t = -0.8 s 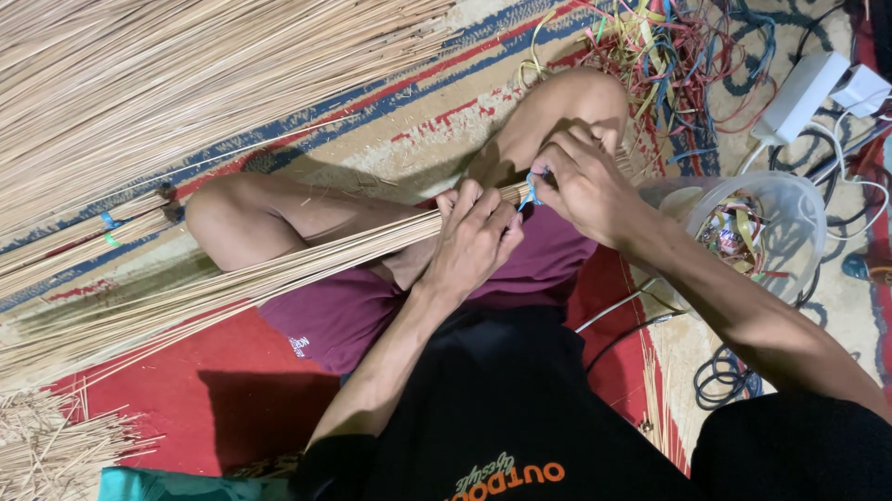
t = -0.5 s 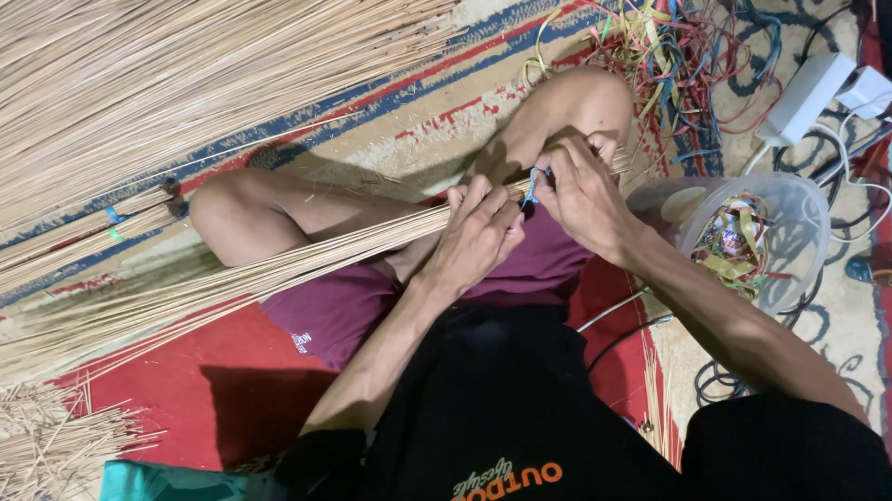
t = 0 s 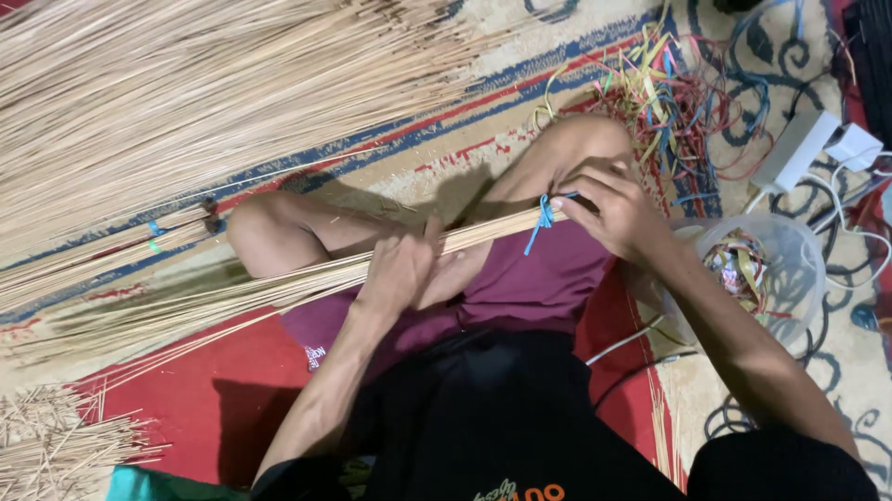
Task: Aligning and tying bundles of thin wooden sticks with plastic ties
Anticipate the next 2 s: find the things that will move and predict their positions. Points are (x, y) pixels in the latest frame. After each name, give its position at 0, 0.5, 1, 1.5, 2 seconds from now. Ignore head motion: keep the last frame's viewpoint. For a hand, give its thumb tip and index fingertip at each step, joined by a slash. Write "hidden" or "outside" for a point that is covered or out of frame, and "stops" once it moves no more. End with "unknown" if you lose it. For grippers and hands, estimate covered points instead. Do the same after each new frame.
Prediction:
bundle of thin wooden sticks with blue tie: (348, 271) (300, 289) (21, 241) outside (26, 325)
left hand: (459, 261)/(436, 236) (416, 264)/(391, 242) (164, 218)/(141, 214) (12, 288)/outside (144, 278)/(140, 263)
right hand: (550, 197)/(555, 197) (561, 138)/(535, 150) (313, 113)/(351, 157) (188, 229)/(190, 210) (246, 188)/(249, 169)

